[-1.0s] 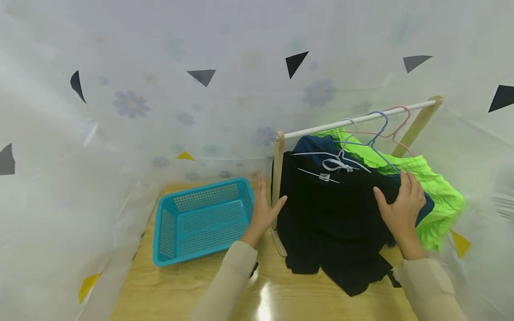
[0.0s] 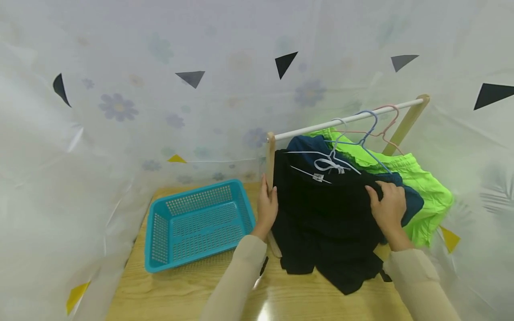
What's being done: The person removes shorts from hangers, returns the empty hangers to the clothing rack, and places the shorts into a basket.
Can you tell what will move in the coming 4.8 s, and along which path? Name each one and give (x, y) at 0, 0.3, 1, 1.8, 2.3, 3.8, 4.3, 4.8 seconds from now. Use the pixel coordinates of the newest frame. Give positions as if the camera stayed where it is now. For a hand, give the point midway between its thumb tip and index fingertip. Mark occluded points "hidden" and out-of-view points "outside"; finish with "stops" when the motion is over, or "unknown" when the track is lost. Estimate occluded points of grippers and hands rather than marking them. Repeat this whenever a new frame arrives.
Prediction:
black shorts: (329, 217) (329, 217) (334, 216) (353, 233) (346, 249) (290, 261) (279, 257) (275, 257)
white hanger: (329, 159) (329, 159) (337, 156) (368, 185) (360, 211) (275, 221) (262, 221) (246, 214)
left hand: (272, 180) (271, 181) (272, 182) (272, 182) (267, 186) (247, 230) (243, 224) (224, 220)
right hand: (374, 184) (376, 187) (390, 184) (431, 221) (427, 251) (328, 229) (317, 226) (344, 226)

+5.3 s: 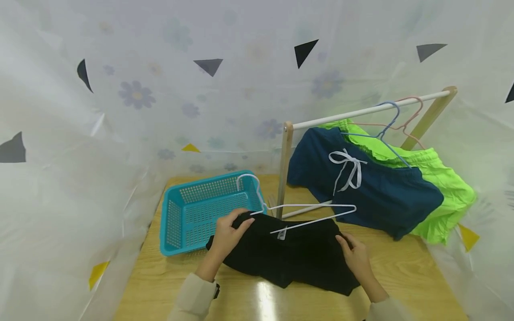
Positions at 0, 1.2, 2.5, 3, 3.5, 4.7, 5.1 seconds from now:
black shorts: (285, 252) (293, 263) (299, 263) stops
white hanger: (275, 212) (300, 233) (373, 206) (372, 181) (346, 159) (328, 161) (328, 161)
left hand: (254, 216) (270, 225) (263, 231) (265, 235) (283, 177) (287, 171) (288, 171)
right hand: (340, 236) (367, 246) (454, 257) (445, 232) (408, 198) (374, 210) (298, 254)

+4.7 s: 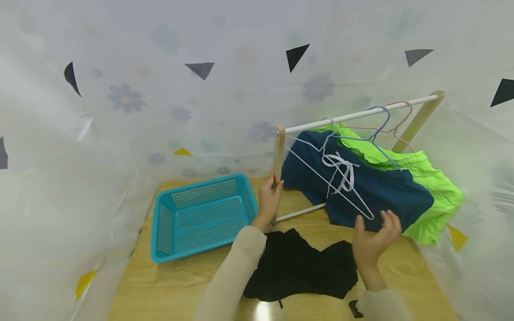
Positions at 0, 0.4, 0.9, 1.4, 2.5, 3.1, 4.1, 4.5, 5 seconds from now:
black shorts: (296, 266) (296, 266) (295, 265) (291, 266) (283, 258) (278, 258) (228, 219) (219, 211) (217, 218)
left hand: (280, 175) (281, 175) (281, 175) (281, 175) (223, 206) (157, 240) (154, 249) stops
right hand: (366, 213) (291, 257) (292, 264) (296, 263) (306, 248) (303, 241) (255, 205) (244, 190) (239, 200)

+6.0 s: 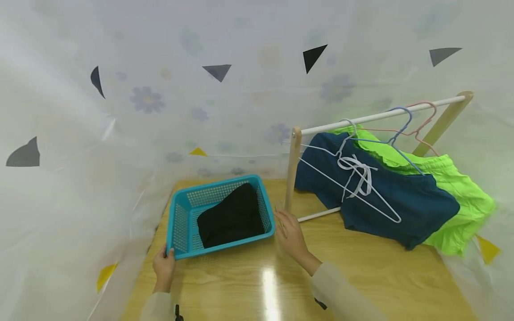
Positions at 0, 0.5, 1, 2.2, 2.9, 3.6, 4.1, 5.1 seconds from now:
navy shorts with white drawstring: (376, 190) (376, 190) (376, 190) (375, 190) (377, 193) (409, 211) (411, 251) (381, 284)
blue hanger: (390, 144) (390, 144) (390, 144) (390, 145) (381, 142) (434, 158) (426, 207) (390, 261)
left hand: (169, 247) (193, 225) (253, 201) (294, 176) (297, 178) stops
right hand: (277, 220) (311, 249) (351, 253) (438, 195) (438, 196) (491, 234) (495, 286) outside

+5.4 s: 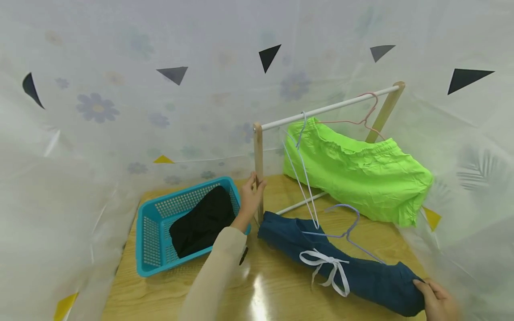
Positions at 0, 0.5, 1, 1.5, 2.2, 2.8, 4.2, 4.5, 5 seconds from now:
navy shorts with white drawstring: (341, 265) (321, 257) (301, 256) (288, 248) (270, 255) (250, 266) (267, 256) (269, 256) (272, 255)
blue hanger: (345, 238) (317, 226) (296, 218) (272, 215) (266, 220) (280, 231) (398, 206) (418, 184) (358, 159)
left hand: (260, 176) (265, 223) (258, 232) (251, 227) (237, 230) (250, 234) (266, 215) (268, 215) (259, 178)
right hand: (421, 289) (396, 252) (374, 235) (364, 222) (345, 247) (357, 233) (494, 268) (504, 265) (430, 214)

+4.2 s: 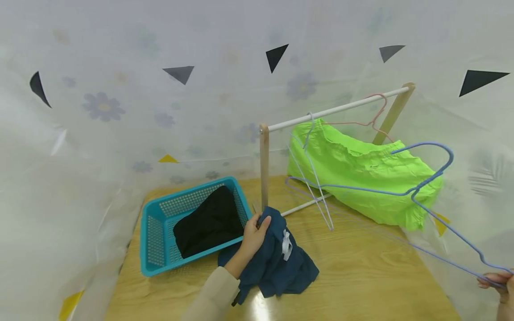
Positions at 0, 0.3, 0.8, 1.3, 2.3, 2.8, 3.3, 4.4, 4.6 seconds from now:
navy shorts with white drawstring: (273, 259) (274, 258) (277, 258) (277, 258) (277, 258) (277, 258) (280, 260) (284, 261) (284, 258)
blue hanger: (406, 210) (427, 188) (366, 161) (336, 156) (333, 151) stops
left hand: (271, 216) (273, 216) (264, 179) (267, 174) (268, 175) (269, 175) (270, 175) (259, 188) (255, 199)
right hand: (507, 275) outside (441, 218) (397, 197) (367, 212) (271, 253) (276, 262) (297, 247) (301, 245)

